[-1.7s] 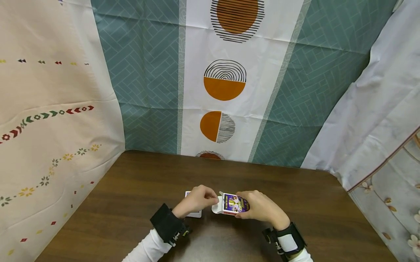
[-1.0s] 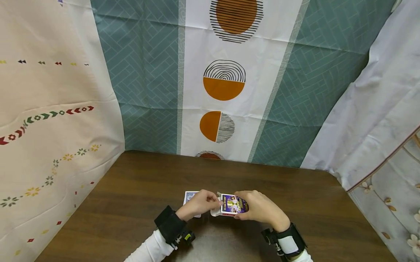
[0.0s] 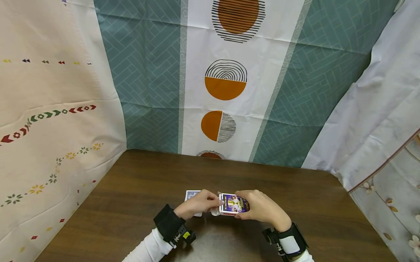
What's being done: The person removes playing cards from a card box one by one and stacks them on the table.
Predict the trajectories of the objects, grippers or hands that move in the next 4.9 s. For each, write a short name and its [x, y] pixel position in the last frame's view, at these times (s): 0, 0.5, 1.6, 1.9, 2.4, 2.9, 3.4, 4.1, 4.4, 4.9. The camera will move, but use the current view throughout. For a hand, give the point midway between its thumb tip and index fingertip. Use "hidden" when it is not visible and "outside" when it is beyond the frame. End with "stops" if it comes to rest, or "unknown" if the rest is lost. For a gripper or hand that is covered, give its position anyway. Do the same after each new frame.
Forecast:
blue-backed playing card: [221, 202] [218, 201] [214, 196] [210, 195] [206, 193] [202, 191] [188, 196] [188, 198] [184, 200] [183, 199]
left hand: [219, 207] [216, 202] [209, 192] [206, 190] [201, 184] [196, 182] [185, 188] [184, 190] stops

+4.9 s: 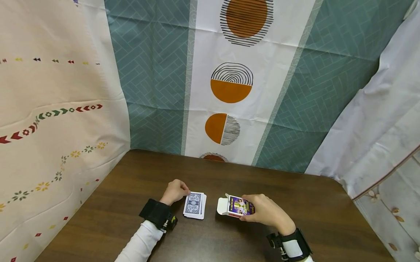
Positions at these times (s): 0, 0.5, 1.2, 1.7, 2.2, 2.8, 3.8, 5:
left hand: [186, 194] [187, 194] [185, 192] [219, 201] [222, 209] [223, 210] [217, 203] [209, 199]

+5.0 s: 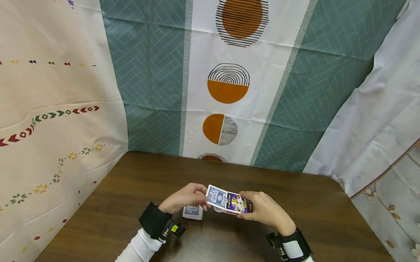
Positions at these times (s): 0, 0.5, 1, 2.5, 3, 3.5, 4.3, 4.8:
blue-backed playing card: [217, 197] [215, 196] [211, 195] [190, 203] stops
left hand: [207, 199] [203, 198] [199, 193] [184, 192] [184, 193] [216, 203] [219, 212] [219, 209]

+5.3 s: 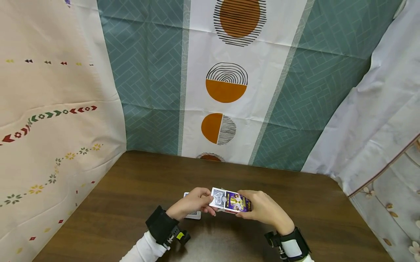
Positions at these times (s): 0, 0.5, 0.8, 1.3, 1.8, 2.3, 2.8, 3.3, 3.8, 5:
blue-backed playing card: [219, 198] [213, 194] [204, 192] [191, 197] [189, 201] [188, 202] [189, 203] [190, 203] [191, 204] [194, 206]
left hand: [213, 200] [201, 194] [194, 187] [185, 187] [182, 191] [181, 193] [184, 195] [186, 196] [186, 194] [217, 208]

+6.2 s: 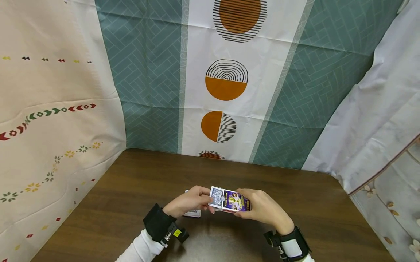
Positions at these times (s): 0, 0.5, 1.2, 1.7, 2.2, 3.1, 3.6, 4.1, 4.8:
blue-backed playing card: [217, 197] [214, 197] [194, 198] [188, 202] [187, 202] [186, 204] [181, 211] stops
left hand: [214, 200] [203, 195] [190, 185] [185, 188] [183, 189] [184, 191] [201, 192] [215, 204] [214, 209]

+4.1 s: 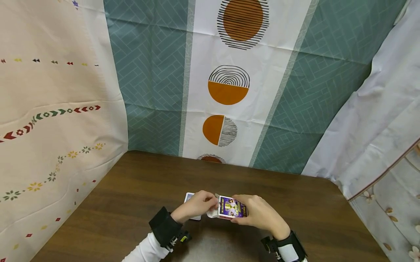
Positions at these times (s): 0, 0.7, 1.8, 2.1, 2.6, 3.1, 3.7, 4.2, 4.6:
blue-backed playing card: hidden hidden [214, 203] [213, 202] [213, 199] [208, 194] [195, 198] [191, 201] [190, 203]
left hand: [216, 206] [215, 211] [212, 204] [211, 202] [207, 200] [197, 192] [190, 185] [184, 189] [185, 191]

